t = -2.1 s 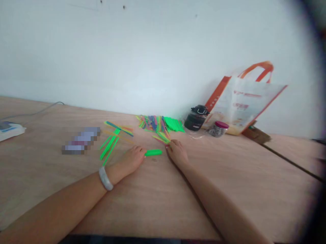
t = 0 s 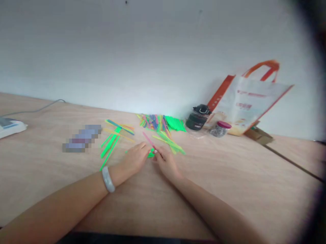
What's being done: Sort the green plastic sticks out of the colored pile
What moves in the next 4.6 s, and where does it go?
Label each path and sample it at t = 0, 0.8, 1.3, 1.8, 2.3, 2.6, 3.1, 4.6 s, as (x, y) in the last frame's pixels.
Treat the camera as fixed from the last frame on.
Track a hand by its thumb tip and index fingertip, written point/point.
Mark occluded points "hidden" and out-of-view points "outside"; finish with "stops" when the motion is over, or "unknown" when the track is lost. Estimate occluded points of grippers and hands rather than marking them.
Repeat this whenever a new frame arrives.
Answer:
pink plastic propeller blade: (152, 144) (131, 139) (123, 132) stops
yellow plastic propeller blade: hidden hidden hidden hidden hidden hidden (162, 138) (152, 140)
green plastic stick: (139, 155) (117, 148) (113, 149) (116, 147) stops
left hand: (148, 151)/(149, 153) (129, 141)/(127, 143) (121, 135)/(118, 136) (124, 132)/(121, 130) (147, 150)/(147, 148) (156, 163)/(155, 161) (154, 158)/(154, 157) (147, 151)/(151, 149)
right hand: (156, 151)/(149, 148) (157, 151)/(154, 144) (162, 149)/(158, 146) (173, 145)/(170, 142) (171, 146)/(170, 146) (173, 145)/(172, 147) (171, 145)/(168, 142) (157, 151)/(151, 147)

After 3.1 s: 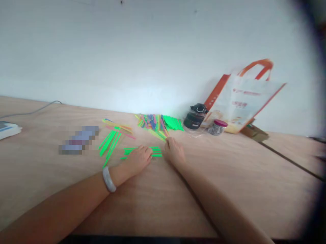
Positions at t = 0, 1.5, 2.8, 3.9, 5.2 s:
yellow plastic propeller blade: (159, 136) (148, 138) (122, 129) stops
green plastic propeller blade: hidden hidden hidden (158, 140) (149, 140)
green plastic stick: (140, 155) (138, 152) (115, 146) stops
green plastic stick: hidden hidden (143, 156) (137, 159) (136, 152)
left hand: (151, 156)/(151, 155) (143, 149)/(148, 148) (124, 135)/(118, 136) (149, 158)/(148, 157) (141, 150)/(148, 148)
right hand: (167, 143)/(165, 141) (153, 149)/(148, 145) (170, 143)/(169, 140) (165, 143)/(163, 145) (153, 149)/(147, 147)

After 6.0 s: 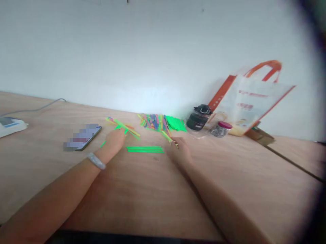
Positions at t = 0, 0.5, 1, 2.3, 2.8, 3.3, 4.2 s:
yellow plastic propeller blade: hidden hidden (159, 141) (157, 137) (152, 139) (152, 140) (128, 129)
green plastic stick: hidden hidden (143, 150) (141, 149) (136, 151) (134, 154) (118, 146)
left hand: (125, 135)/(123, 134) (129, 134)/(123, 133) (147, 152)/(147, 149) (148, 148)/(155, 145) (147, 147)/(152, 146) (147, 147)/(152, 147) (129, 134)/(123, 134)
right hand: (173, 142)/(170, 138) (171, 145)/(171, 142) (170, 145)/(165, 142) (163, 143)/(160, 147) (157, 146)/(152, 146) (156, 149)/(150, 145) (172, 145)/(170, 145)

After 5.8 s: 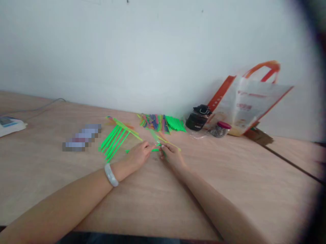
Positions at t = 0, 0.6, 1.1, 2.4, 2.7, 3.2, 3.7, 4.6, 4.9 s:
green plastic propeller blade: (157, 138) (155, 143) (153, 146) (131, 132) hidden hidden hidden hidden hidden
yellow plastic propeller blade: (169, 143) (169, 143) (169, 143) (167, 142) (165, 143) (162, 141) (161, 140) (153, 142) (154, 143)
green plastic stick: (142, 152) (140, 153) (137, 156) (120, 147) (120, 147) (120, 147) (120, 147) hidden hidden
green plastic stick: hidden hidden hidden (145, 152) (143, 153) (143, 154) (142, 155) (136, 156) (135, 157)
left hand: (149, 151)/(156, 148) (149, 150)/(153, 150) (149, 152)/(153, 152) (145, 146)/(142, 145) (151, 156)/(150, 156) (151, 157)/(150, 155) (151, 154)/(150, 155) (150, 150)/(153, 150) (149, 149)/(152, 152)
right hand: (161, 145)/(158, 146) (157, 149)/(154, 151) (156, 150)/(150, 149) (170, 146)/(169, 145) (171, 145)/(169, 145) (166, 147)/(163, 142) (165, 146)/(160, 144) (157, 151)/(150, 150) (157, 152)/(150, 149)

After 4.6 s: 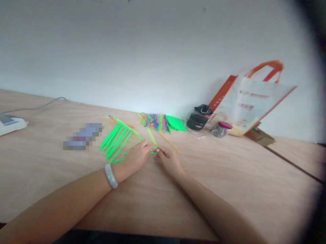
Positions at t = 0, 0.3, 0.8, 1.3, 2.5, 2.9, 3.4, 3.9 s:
yellow plastic propeller blade: (154, 142) (154, 142) (140, 137) (132, 131) (131, 129) (131, 129) (131, 129) hidden
orange plastic propeller blade: (169, 142) (169, 142) (167, 141) (168, 141) (159, 143) (156, 144) (154, 147) hidden
green plastic stick: (136, 156) (136, 157) (125, 150) (121, 151) (121, 147) (121, 147) (121, 147) hidden
green plastic stick: (144, 154) (144, 154) (144, 154) (144, 154) (142, 151) (139, 154) (137, 155) hidden
left hand: (150, 150)/(153, 150) (149, 149)/(152, 151) (136, 139)/(134, 140) (132, 137)/(126, 137) (150, 151)/(157, 146) (148, 150)/(153, 148) (148, 151)/(150, 150) unknown
right hand: (158, 151)/(151, 150) (157, 152)/(150, 148) (167, 143)/(164, 140) (171, 146)/(169, 145) (162, 145)/(157, 143) (159, 148)/(154, 146) (156, 151)/(150, 146) (161, 150)/(156, 146)

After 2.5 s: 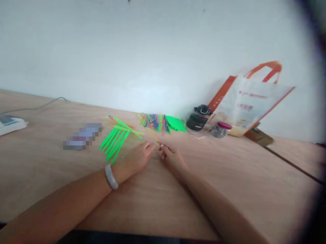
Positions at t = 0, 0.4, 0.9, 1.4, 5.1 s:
orange plastic propeller blade: (159, 143) (155, 145) (153, 148) hidden (132, 134)
green plastic stick: (142, 152) (139, 154) (137, 156) hidden (111, 173)
left hand: (150, 152)/(157, 147) (148, 150)/(153, 148) (147, 151)/(150, 151) unknown
right hand: (162, 145)/(157, 143) (158, 148)/(153, 146) (156, 151)/(150, 146) (160, 150)/(156, 147) unknown

